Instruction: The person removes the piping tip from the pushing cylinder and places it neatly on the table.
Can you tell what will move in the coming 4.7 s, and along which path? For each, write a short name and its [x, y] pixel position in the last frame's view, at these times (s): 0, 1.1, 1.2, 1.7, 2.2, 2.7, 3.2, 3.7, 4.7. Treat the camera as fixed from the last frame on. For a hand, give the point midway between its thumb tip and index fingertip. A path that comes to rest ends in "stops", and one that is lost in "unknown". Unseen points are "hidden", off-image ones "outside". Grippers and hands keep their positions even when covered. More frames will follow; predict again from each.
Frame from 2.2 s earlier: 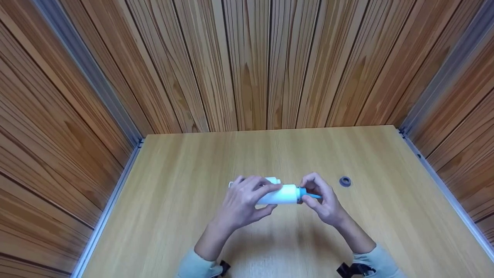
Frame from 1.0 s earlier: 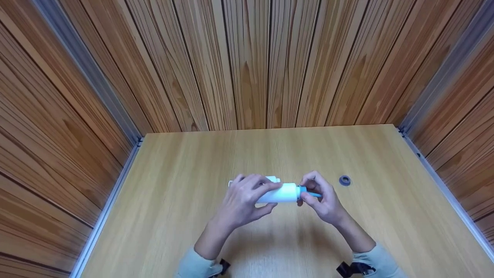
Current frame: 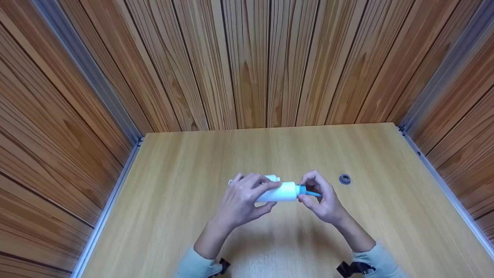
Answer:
white piping cylinder with blue collar: [268, 192] [265, 192] [265, 192] [261, 194] [259, 195] [258, 198] stops
left hand: [282, 194] [279, 193] [277, 194] [273, 196] [271, 196] [269, 199] stops
right hand: [303, 191] [308, 192] [310, 192] [313, 192] stops

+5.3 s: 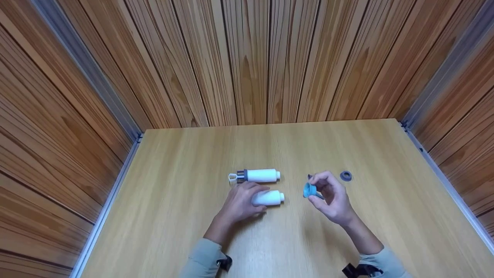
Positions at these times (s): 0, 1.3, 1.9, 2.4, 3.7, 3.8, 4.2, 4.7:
blue piping tip: [319, 195] [305, 199] [300, 200] [297, 199] [294, 197] [293, 196] [288, 192] [288, 192]
blue screw ring: [310, 190] [296, 196] [291, 196] [288, 195] [285, 193] [284, 193] [279, 189] [279, 189]
left hand: [271, 198] [277, 192] [283, 192] [286, 192] [285, 193] [284, 192] [281, 190] [280, 189]
right hand: [314, 191] [300, 197] [295, 197] [292, 196] [292, 195] [293, 195] stops

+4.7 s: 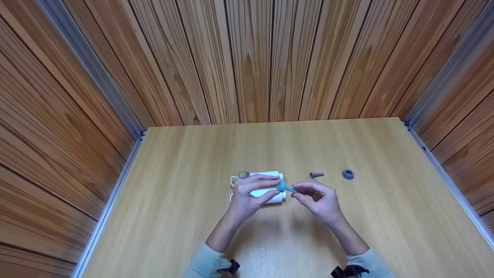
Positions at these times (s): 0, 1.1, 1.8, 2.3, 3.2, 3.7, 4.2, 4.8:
blue screw ring: [281, 186] [283, 189] [285, 189] [284, 187] [286, 186] [287, 187] [288, 187] [291, 185]

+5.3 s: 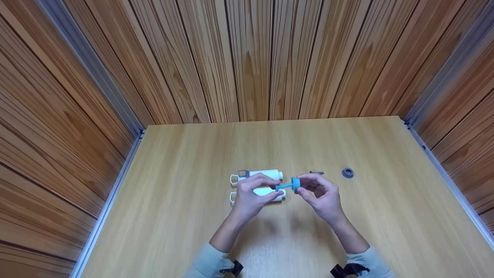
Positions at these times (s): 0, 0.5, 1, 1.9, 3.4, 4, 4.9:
blue piping tip: [284, 186] [288, 187] [306, 189] [328, 191] [321, 194] stops
blue screw ring: [296, 184] [307, 184] [323, 185] [351, 186] [355, 191] stops
left hand: [285, 188] [290, 188] [307, 190] [330, 192] [322, 196] stops
right hand: [302, 185] [313, 185] [329, 187] [357, 189] [361, 192] stops

